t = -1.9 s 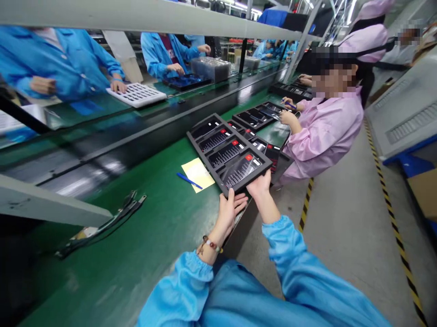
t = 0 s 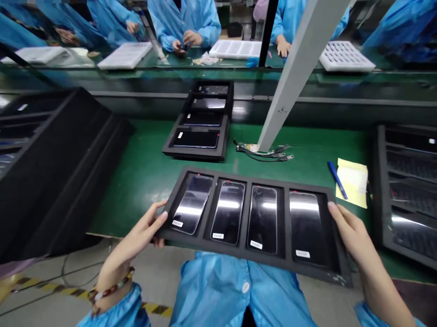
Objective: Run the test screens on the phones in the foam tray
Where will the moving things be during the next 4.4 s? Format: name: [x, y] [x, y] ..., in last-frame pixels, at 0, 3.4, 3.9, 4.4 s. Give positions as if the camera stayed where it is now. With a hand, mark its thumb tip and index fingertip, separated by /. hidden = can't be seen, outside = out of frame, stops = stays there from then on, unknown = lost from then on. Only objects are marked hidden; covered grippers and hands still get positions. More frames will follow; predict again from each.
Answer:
black foam tray of phones: [249, 221] [235, 205] [235, 205] [243, 206]
stack of black foam trays: [55, 171] hidden [157, 99] [151, 83]

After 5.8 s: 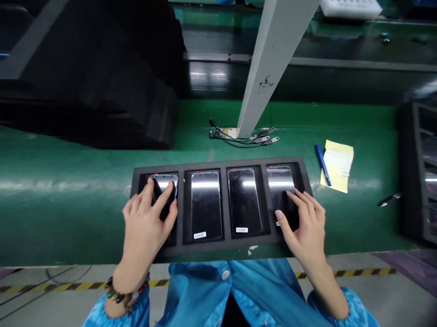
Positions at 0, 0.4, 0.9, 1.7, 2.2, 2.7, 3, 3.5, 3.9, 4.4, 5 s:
left hand: [175, 202]/[172, 183] [175, 198]/[168, 179] [212, 196]/[212, 176] [185, 226]/[194, 218] [159, 214]/[164, 197] [150, 216]/[158, 204] [186, 217]/[195, 203] [169, 218]/[166, 192] [194, 220]/[202, 203] [171, 218]/[165, 193] [172, 212]/[168, 187]
right hand: [278, 209]/[286, 190] [268, 214]/[280, 193] [244, 221]/[251, 200] [304, 220]/[296, 205] [256, 231]/[243, 215] [254, 228]/[243, 212] [284, 202]/[283, 183] [280, 211]/[291, 189] [278, 210]/[287, 187] [286, 208]/[292, 186] [301, 200]/[292, 184]

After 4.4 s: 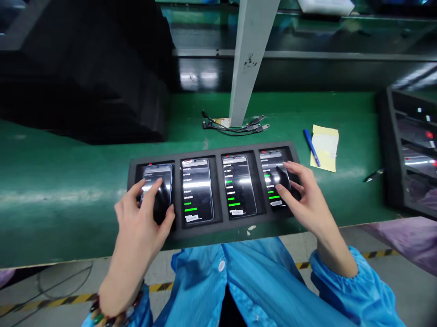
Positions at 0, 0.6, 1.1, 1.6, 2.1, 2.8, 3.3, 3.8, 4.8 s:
black smartphone: [197, 191] [197, 191] [197, 191] [196, 194] [202, 195] [198, 194] [204, 186] stops
left hand: [170, 205]/[163, 180] [171, 199]/[165, 176] [183, 205]/[175, 183] [209, 196]/[214, 168] [211, 193]/[213, 165] [206, 196]/[206, 168] [191, 210]/[177, 188] [122, 220]/[119, 211] [147, 196]/[151, 188]
right hand: [279, 185]/[283, 165] [293, 176]/[284, 166] [260, 211]/[262, 185] [237, 212]/[244, 179] [245, 207]/[253, 177] [256, 224]/[259, 187] [290, 199]/[300, 168] [318, 174]/[312, 168] [281, 189]/[270, 178]

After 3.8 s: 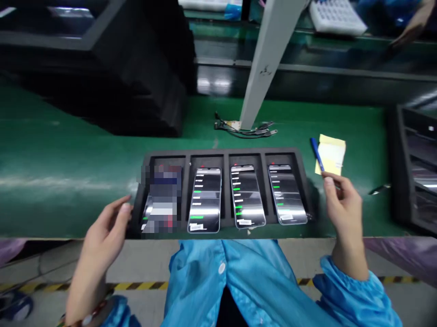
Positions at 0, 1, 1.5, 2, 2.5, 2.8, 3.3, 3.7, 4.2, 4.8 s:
left hand: [133, 204]/[130, 197] [159, 184]/[162, 177] [185, 198]/[193, 186] [211, 204]/[220, 192] [240, 204]/[249, 192] [239, 206]/[248, 196] [238, 206]/[248, 195] [238, 206]/[248, 196] [239, 205]/[249, 195] [220, 195]/[233, 186]
right hand: [323, 180]/[317, 174] [285, 190]/[275, 179] [256, 189]/[243, 179] [299, 188]/[287, 180] [305, 190]/[293, 182] [304, 191]/[293, 185] [304, 178]/[290, 171] [303, 175]/[290, 168] [302, 172]/[290, 163] [305, 180]/[292, 173]

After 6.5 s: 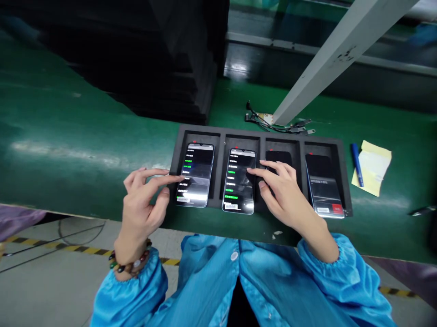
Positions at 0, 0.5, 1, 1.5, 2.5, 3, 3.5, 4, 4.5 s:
short black OTG cable: hidden hidden hidden hidden hidden [329, 225] [330, 226] [337, 229] [347, 235]
left hand: [166, 189]/[180, 179] [166, 185]/[179, 177] [170, 181]/[181, 166] [171, 168]/[181, 156] [335, 198]/[330, 187] [328, 154]/[313, 156] [327, 154]/[314, 158] [326, 145]/[318, 145] [274, 130]/[259, 125]
right hand: [262, 183]/[247, 172] [259, 210]/[238, 202] [262, 180]/[246, 168] [340, 153]/[333, 149] unknown

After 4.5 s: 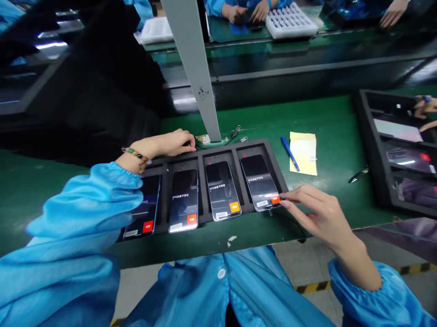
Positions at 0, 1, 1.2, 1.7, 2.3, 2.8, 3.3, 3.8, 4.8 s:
short black OTG cable: [199, 143] [233, 231] [235, 228] [237, 227] [241, 230] stops
short black OTG cable: hidden hidden hidden hidden [201, 146] [248, 176] [196, 263] [187, 241] [188, 239]
left hand: [202, 150]/[193, 149] [224, 163]/[221, 164] [223, 162]/[221, 165] [222, 162]/[220, 167] [200, 140]/[192, 144] [250, 174]/[238, 166] [194, 173]/[194, 169] [188, 170]/[192, 172] [188, 173]/[192, 175]
right hand: [285, 203]/[282, 200] [232, 237]/[230, 234] [234, 233]/[232, 228] [236, 230]/[232, 226] [238, 231]/[240, 219] [258, 197]/[261, 170] [197, 270]/[196, 262] [185, 247]/[186, 241] [187, 244]/[188, 247]

